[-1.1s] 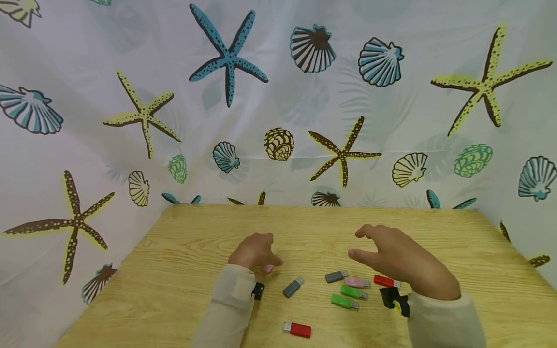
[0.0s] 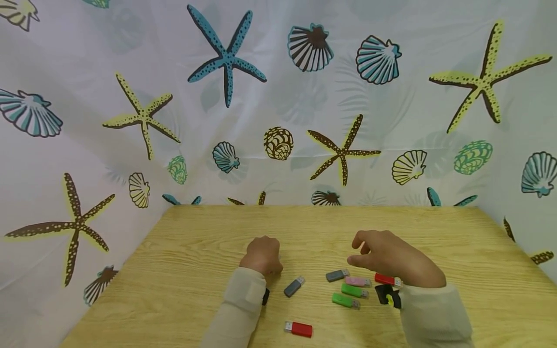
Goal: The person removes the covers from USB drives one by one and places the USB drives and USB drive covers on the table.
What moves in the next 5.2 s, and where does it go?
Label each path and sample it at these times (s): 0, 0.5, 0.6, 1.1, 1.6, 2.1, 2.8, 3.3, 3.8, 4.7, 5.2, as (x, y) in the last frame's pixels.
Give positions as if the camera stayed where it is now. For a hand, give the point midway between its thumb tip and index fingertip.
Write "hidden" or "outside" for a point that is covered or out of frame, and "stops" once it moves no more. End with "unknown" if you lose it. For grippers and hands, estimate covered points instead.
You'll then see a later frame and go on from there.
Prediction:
pink USB drive: hidden hidden hidden hidden hidden (277, 255) (300, 253) (309, 258) stops
clear USB cover: hidden hidden hidden hidden hidden (282, 252) (307, 250) (318, 257) (324, 259) stops
left hand: (278, 262) (277, 260) (277, 260) (277, 259) (280, 259) (277, 254) (294, 254) (304, 258) (309, 259) (318, 255) (318, 255)
right hand: (348, 253) (347, 254) (347, 254) (346, 253) (345, 254) (344, 254) (334, 253) (322, 254) (320, 259) stops

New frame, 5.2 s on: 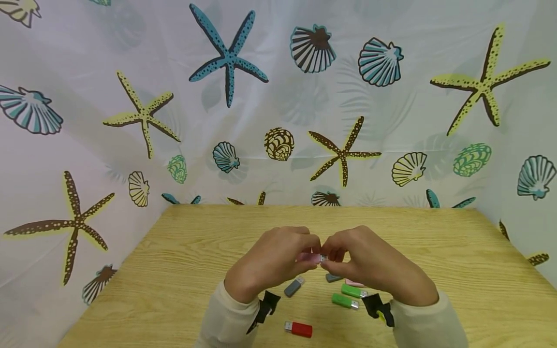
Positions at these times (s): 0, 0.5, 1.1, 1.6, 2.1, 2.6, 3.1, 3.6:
pink USB drive: (312, 259) (311, 257) (312, 254) (309, 250) (278, 241) (246, 234) (228, 236) (226, 245)
clear USB cover: (323, 258) (324, 256) (326, 251) (330, 247) (366, 237) (425, 235) (450, 238) hidden
left hand: (318, 256) (317, 255) (316, 253) (312, 249) (284, 240) (253, 232) (234, 235) (230, 245)
right hand: (320, 259) (321, 257) (324, 250) (327, 248) (359, 235) (415, 234) (440, 234) (439, 247)

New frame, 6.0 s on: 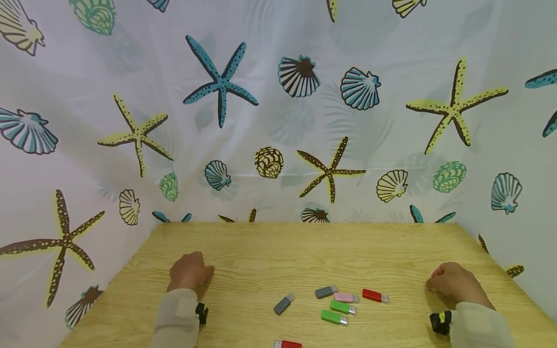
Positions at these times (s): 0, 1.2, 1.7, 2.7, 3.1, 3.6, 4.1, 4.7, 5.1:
gray USB drive: (283, 304) (283, 304) (285, 302) (286, 300) (286, 287) (292, 280) (299, 291) (305, 299) (306, 297)
clear USB cover: (291, 298) (291, 298) (291, 297) (293, 297) (293, 283) (301, 276) (312, 287) (319, 295) (319, 294)
left hand: (213, 267) (289, 277) (288, 293) (282, 297) (281, 286) (286, 279) (295, 288) (300, 295) (302, 292)
right hand: (423, 278) (388, 247) (358, 253) (339, 261) (338, 262) (330, 265) (317, 286) (316, 296) (316, 294)

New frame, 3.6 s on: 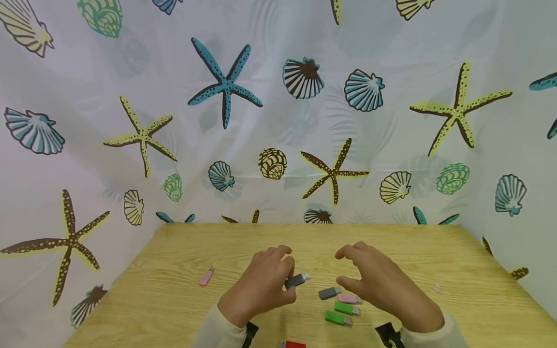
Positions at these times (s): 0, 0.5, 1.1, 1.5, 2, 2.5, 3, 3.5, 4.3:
gray USB drive: (296, 280) (304, 291) (310, 300) (311, 297) (309, 287) (308, 288) (306, 289) (304, 290) (300, 292)
clear USB cover: (305, 276) (316, 287) (324, 296) (324, 294) (322, 286) (321, 286) (319, 287) (319, 289) (323, 292)
left hand: (290, 280) (300, 289) (305, 296) (307, 292) (308, 284) (312, 284) (311, 286) (308, 287) (303, 289)
right hand: (334, 266) (322, 286) (320, 297) (321, 294) (320, 284) (318, 284) (317, 284) (315, 287) (321, 288)

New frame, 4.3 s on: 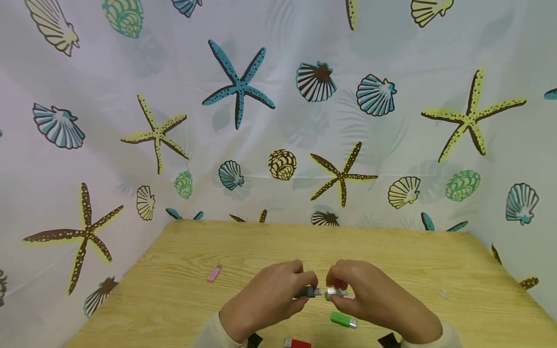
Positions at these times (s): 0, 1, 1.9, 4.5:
gray USB drive: (308, 292) (254, 282) (240, 279) (228, 281)
clear USB cover: (331, 292) (392, 283) hidden hidden
left hand: (311, 289) (257, 281) (243, 277) (286, 286)
right hand: (329, 288) (383, 281) (428, 290) unknown

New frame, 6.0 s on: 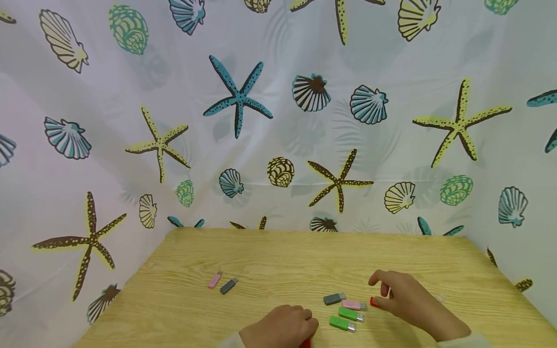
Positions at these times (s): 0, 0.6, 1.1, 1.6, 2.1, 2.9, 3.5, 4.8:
red USB drive: (305, 343) (308, 302) (314, 283) (323, 278) (320, 276) (318, 278) (320, 284) (320, 288)
left hand: (313, 334) (309, 298) (317, 279) (322, 272) (316, 270) (321, 276) (324, 280) (323, 285)
right hand: (366, 288) (350, 289) (336, 286) (328, 283) (331, 280) (327, 278) (328, 280) (329, 286)

